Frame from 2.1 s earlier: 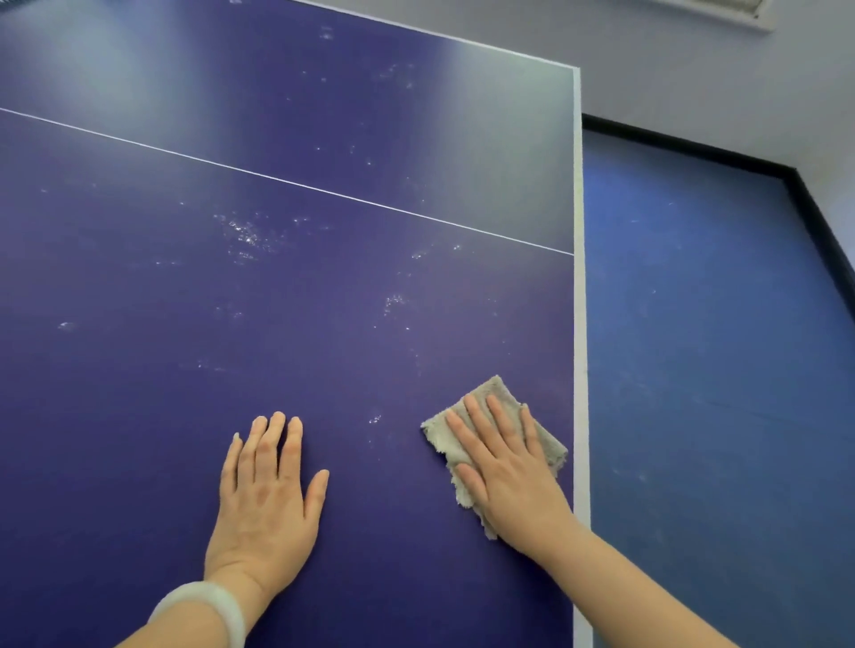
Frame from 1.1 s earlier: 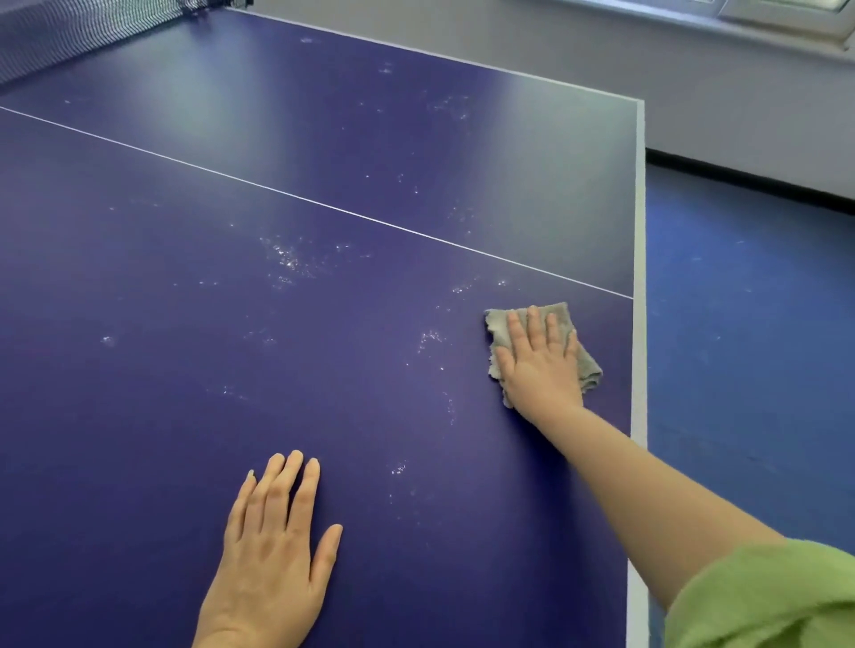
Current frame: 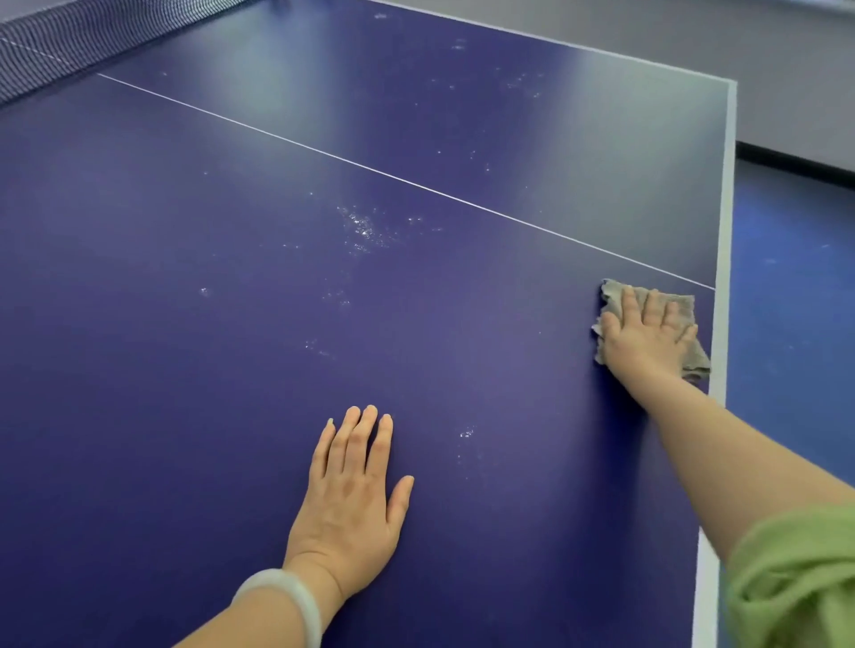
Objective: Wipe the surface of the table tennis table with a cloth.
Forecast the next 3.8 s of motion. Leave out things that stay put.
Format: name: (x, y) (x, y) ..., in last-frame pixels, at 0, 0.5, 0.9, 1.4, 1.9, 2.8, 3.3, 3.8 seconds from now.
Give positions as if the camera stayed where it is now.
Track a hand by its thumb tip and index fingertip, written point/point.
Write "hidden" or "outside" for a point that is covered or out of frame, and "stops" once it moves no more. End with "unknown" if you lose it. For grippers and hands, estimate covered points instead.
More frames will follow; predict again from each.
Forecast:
gray cleaning cloth: (649, 329) (643, 366) (476, 439) (536, 424) (492, 452) (373, 554) (395, 588) (418, 487)
left hand: (402, 479)/(378, 431) (404, 474)/(378, 426) (405, 473)/(380, 420) (404, 470)/(381, 417) (345, 490)/(343, 430) (240, 508)/(259, 444) (239, 509)/(259, 444) (230, 497)/(258, 452)
right hand: (612, 315)/(633, 291) (607, 364)/(616, 326) (436, 459)/(431, 406) (500, 416)/(518, 373) (451, 452)/(458, 400) (334, 542)/(371, 486) (347, 559)/(405, 519) (379, 469)/(429, 427)

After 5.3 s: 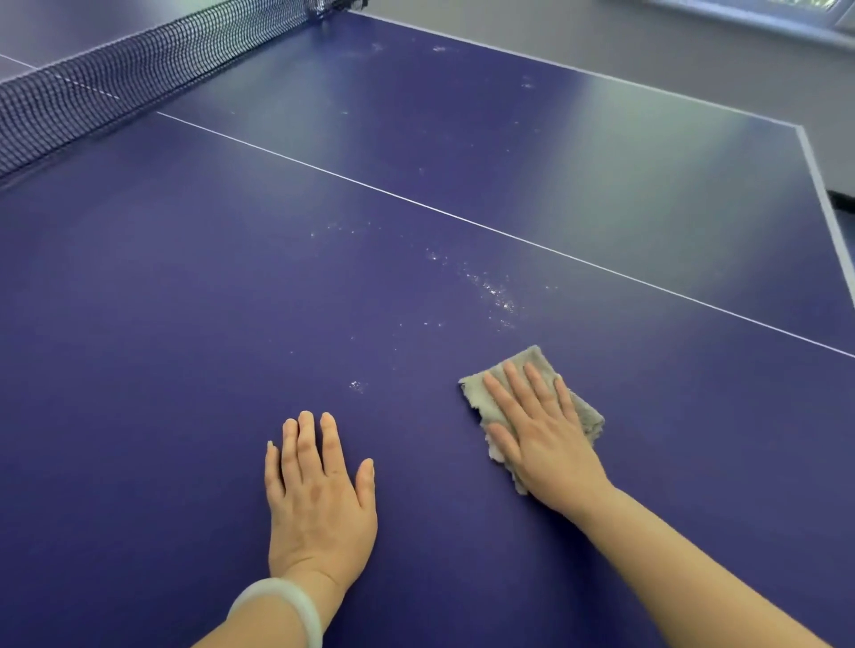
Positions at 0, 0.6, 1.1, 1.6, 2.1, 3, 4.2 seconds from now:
gray cleaning cloth: (528, 412) (457, 350) (454, 374) (497, 454) (466, 441) (309, 378) (296, 229)
left hand: (361, 462)/(317, 430) (362, 453)/(319, 433) (362, 454)/(319, 433) (362, 469)/(324, 437) (250, 432)/(240, 384) (205, 336)/(194, 302) (206, 337)/(196, 314)
right hand: (501, 418)/(497, 374) (427, 360)/(423, 321) (421, 384)/(421, 342) (468, 436)/(503, 402) (435, 426)/(471, 388) (263, 387)/(285, 345) (258, 226)/(274, 202)

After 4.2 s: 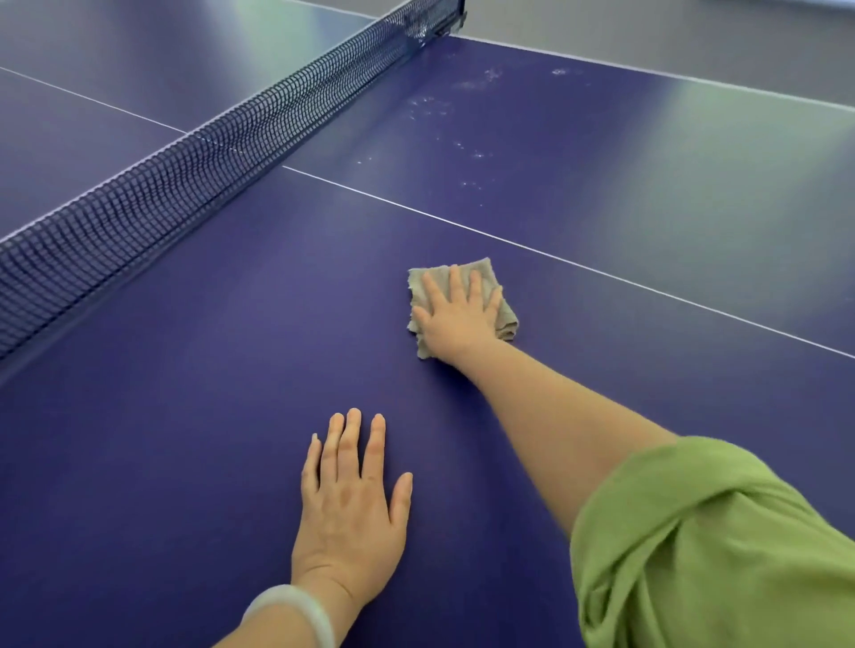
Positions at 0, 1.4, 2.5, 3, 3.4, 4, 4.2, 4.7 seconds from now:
gray cleaning cloth: (458, 307) (568, 550) (369, 439) (416, 587) outside (319, 623) outside (191, 455)
left hand: (402, 473)/(371, 427) (386, 485)/(376, 425) (219, 561)/(223, 494) (213, 558)/(215, 484) (209, 554)/(215, 486) outside/(43, 626) outside/(51, 625) outside/(51, 624)
right hand: (419, 307)/(429, 274) (515, 520)/(563, 476) (327, 442)/(347, 392) (370, 562)/(418, 513) outside/(583, 631) (265, 596)/(318, 537) outside/(146, 632) (140, 466)/(166, 409)

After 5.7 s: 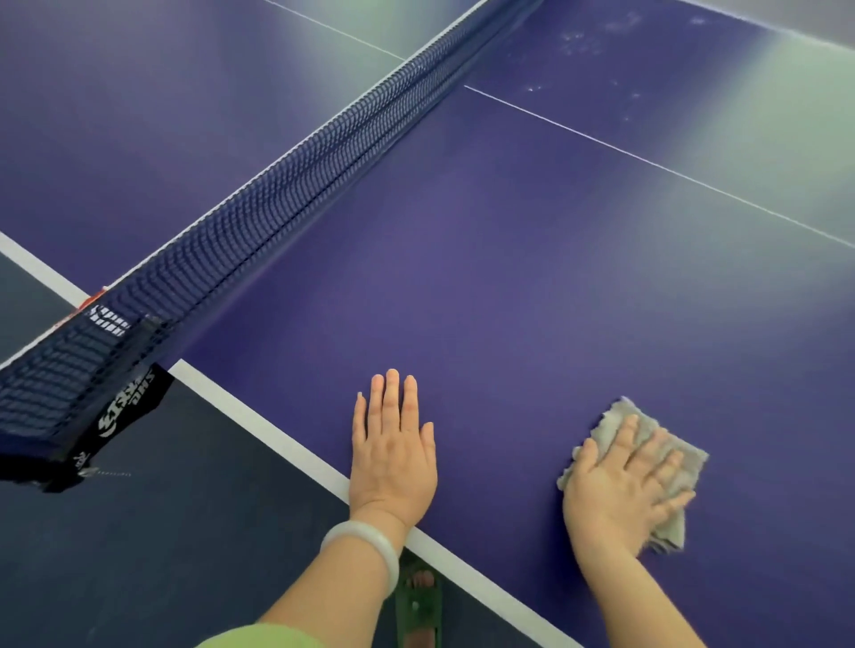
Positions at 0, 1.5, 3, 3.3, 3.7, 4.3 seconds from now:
gray cleaning cloth: (637, 473) outside outside outside outside outside
left hand: (424, 423)/(403, 380) outside/(738, 552) outside outside outside outside
right hand: (595, 446)/(636, 424) outside outside outside outside outside

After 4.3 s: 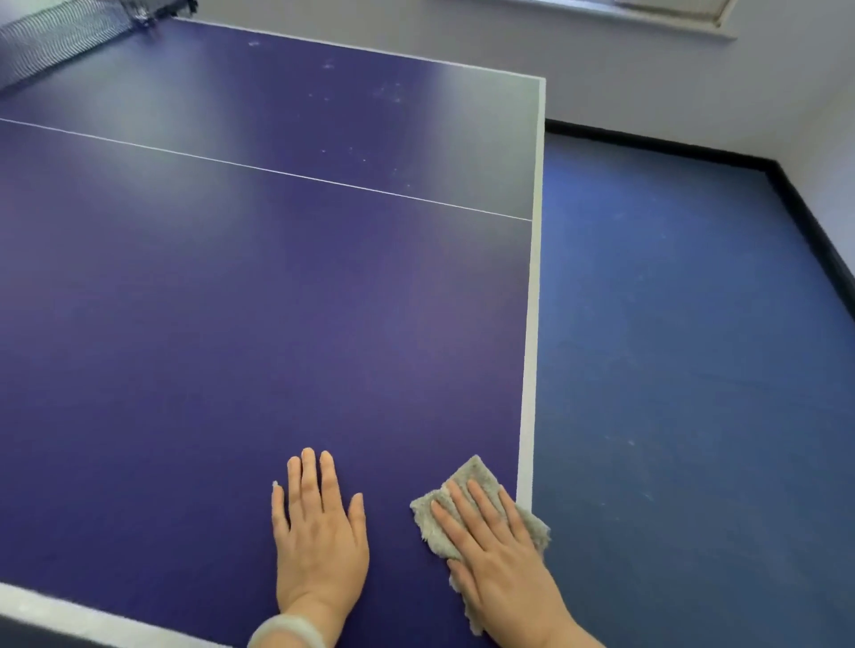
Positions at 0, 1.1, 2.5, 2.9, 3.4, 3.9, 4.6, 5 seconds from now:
gray cleaning cloth: (478, 532) (508, 358) (548, 199) (497, 193) (475, 190) (439, 183) (440, 186) (459, 191)
left hand: (354, 487)/(321, 467) (351, 485)/(316, 468) (488, 259)/(469, 248) (461, 239)/(430, 227) (459, 226)/(428, 240) (454, 231)/(424, 238) (454, 230)/(424, 235) (451, 235)/(426, 230)
right hand: (453, 559)/(439, 507) (484, 367)/(476, 334) (543, 196)/(530, 181) (495, 190)/(476, 174) (478, 207)/(452, 201) (444, 204)/(418, 196) (437, 203)/(409, 191) (445, 205)/(427, 186)

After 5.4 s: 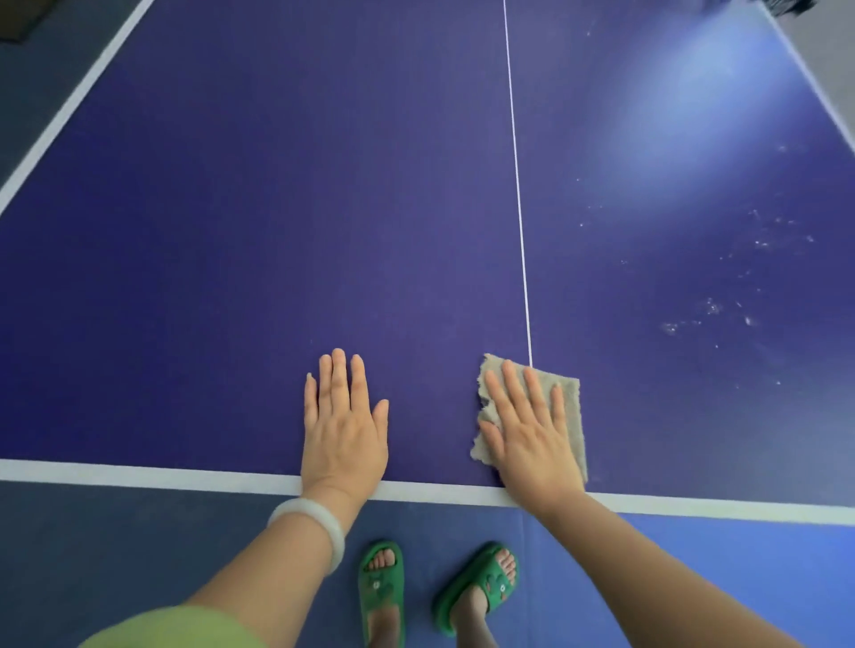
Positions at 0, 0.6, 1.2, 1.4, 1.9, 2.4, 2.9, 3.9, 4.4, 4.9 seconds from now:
gray cleaning cloth: (530, 420) (607, 460) (687, 442) (783, 453) (771, 349) (661, 295) (565, 268) (719, 372) (804, 451) (833, 470)
left hand: (378, 401)/(348, 362) (376, 402)/(347, 362) (515, 365)/(486, 330) (562, 370)/(517, 338) (560, 374)/(512, 347) (557, 371)/(511, 348) (555, 368)/(509, 349) (557, 375)/(510, 350) (553, 380)/(510, 347) (735, 381)/(694, 344)
right hand: (491, 417)/(500, 371) (579, 442)/(590, 403) (653, 435)/(650, 395) (759, 429)/(773, 397) (737, 334)/(747, 302) (633, 291)/(632, 256) (537, 267)/(534, 233) (688, 349)/(719, 323) (769, 433)/(775, 396) (797, 467)/(778, 425)

